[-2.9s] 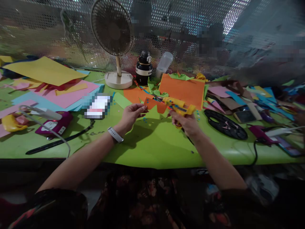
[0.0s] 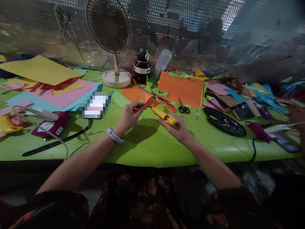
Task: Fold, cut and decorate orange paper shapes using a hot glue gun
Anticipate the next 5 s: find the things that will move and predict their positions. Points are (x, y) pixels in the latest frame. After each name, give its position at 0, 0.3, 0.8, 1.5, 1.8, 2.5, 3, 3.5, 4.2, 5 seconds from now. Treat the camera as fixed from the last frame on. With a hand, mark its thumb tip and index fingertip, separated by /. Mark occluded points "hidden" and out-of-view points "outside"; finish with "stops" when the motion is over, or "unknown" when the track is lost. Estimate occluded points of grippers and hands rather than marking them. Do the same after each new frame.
yellow hot glue gun: (165, 116) (192, 115) (212, 122) (211, 121) (213, 123) stops
folded orange paper cutout with blue dots: (151, 101) (147, 98) (142, 95) (143, 95) (143, 95) (143, 96) (146, 99) (152, 106) stops
left hand: (147, 107)/(147, 107) (142, 100)/(141, 100) (137, 96)/(135, 97) (137, 96)/(135, 97) (138, 97)/(135, 97) (138, 97)/(136, 98) (141, 101)/(139, 102) (150, 108)/(149, 109) stops
right hand: (159, 121)/(163, 124) (186, 118)/(191, 116) (211, 127)/(219, 118) (203, 121)/(216, 114) (161, 127)/(161, 113) (140, 131)/(146, 117) (158, 115)/(149, 110) (150, 121)/(151, 105) stops

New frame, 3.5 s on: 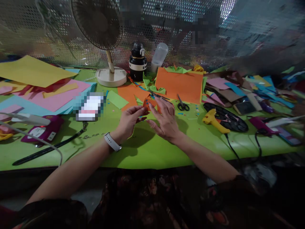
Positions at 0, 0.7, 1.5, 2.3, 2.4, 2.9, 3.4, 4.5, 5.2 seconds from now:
folded orange paper cutout with blue dots: (149, 105) (149, 105) (150, 105) (153, 110) (154, 110) (154, 111) (151, 107) (146, 112) (146, 111)
left hand: (146, 108)/(145, 108) (147, 109)/(146, 109) (147, 109)/(146, 108) (152, 112)/(149, 113) (152, 113)/(149, 114) (149, 109)/(145, 113) (146, 106)/(142, 109) (154, 117)/(152, 117) (154, 115)/(150, 113)
right hand: (147, 121)/(147, 104) (145, 123)/(148, 103) (146, 122)/(147, 103) (159, 108)/(157, 95) (158, 109)/(156, 96) (173, 98)/(170, 96) (160, 105)/(162, 96) (144, 112)/(149, 97) (158, 98)/(154, 95)

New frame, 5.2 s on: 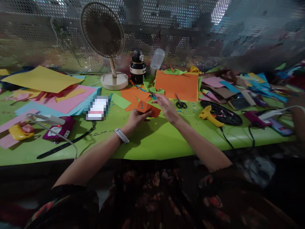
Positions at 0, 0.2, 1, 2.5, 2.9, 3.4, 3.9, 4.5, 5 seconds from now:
yellow hot glue gun: (209, 115) (209, 115) (208, 114) (167, 107) (166, 107) (165, 109) stops
folded orange paper cutout with blue dots: (147, 109) (145, 108) (143, 106) stops
left hand: (154, 112)/(151, 111) (152, 110)/(150, 109) (149, 109)/(147, 108) stops
right hand: (157, 97)/(154, 95) (183, 100)/(178, 101) (210, 123)/(212, 113) (159, 113)/(159, 111) (159, 114)/(158, 111) (158, 114)/(158, 114) (158, 115)/(156, 112) stops

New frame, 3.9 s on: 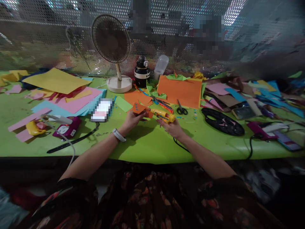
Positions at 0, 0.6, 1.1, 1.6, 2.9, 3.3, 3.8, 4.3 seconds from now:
yellow hot glue gun: (164, 115) (164, 115) (164, 116) (164, 116) (170, 117) (206, 122) (204, 124) (203, 124)
folded orange paper cutout with blue dots: (142, 110) (142, 110) (142, 110) (142, 110) (140, 108) (136, 104) stops
left hand: (148, 114)/(146, 112) (148, 114)/(147, 112) (148, 114)/(147, 112) (148, 114)/(147, 112) (146, 111)/(144, 110) (142, 108)/(140, 106) stops
right hand: (157, 121)/(156, 118) (156, 121)/(156, 117) (156, 121)/(155, 117) (156, 122)/(155, 118) (166, 121)/(167, 119) (197, 124)/(208, 114) (202, 124)/(206, 115) (196, 122)/(204, 115)

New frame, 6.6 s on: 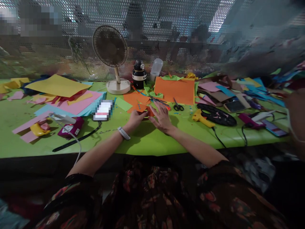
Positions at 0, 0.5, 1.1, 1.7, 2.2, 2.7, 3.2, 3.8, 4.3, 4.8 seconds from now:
right hand: (149, 118)/(149, 105) (148, 118)/(148, 106) (155, 111)/(154, 100) stops

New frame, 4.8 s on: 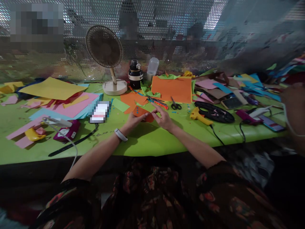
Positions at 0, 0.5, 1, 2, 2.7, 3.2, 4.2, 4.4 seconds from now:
yellow hot glue gun: (199, 115) (199, 115) (199, 115) (196, 114) (196, 114) (195, 115) (200, 102) (176, 102)
folded orange paper cutout with blue dots: (143, 113) (144, 111) (142, 110) (133, 101) stops
left hand: (149, 115)/(148, 115) (150, 117)/(150, 116) (149, 114)/(148, 113) (139, 105)/(138, 105) (139, 105)/(139, 106) (140, 105)/(139, 106) stops
right hand: (152, 113)/(150, 102) (152, 112)/(151, 101) (174, 106)/(178, 99) (193, 116)/(202, 111) (196, 118)/(199, 110) (194, 119)/(200, 107) (195, 105)/(196, 103) (174, 103)/(174, 105)

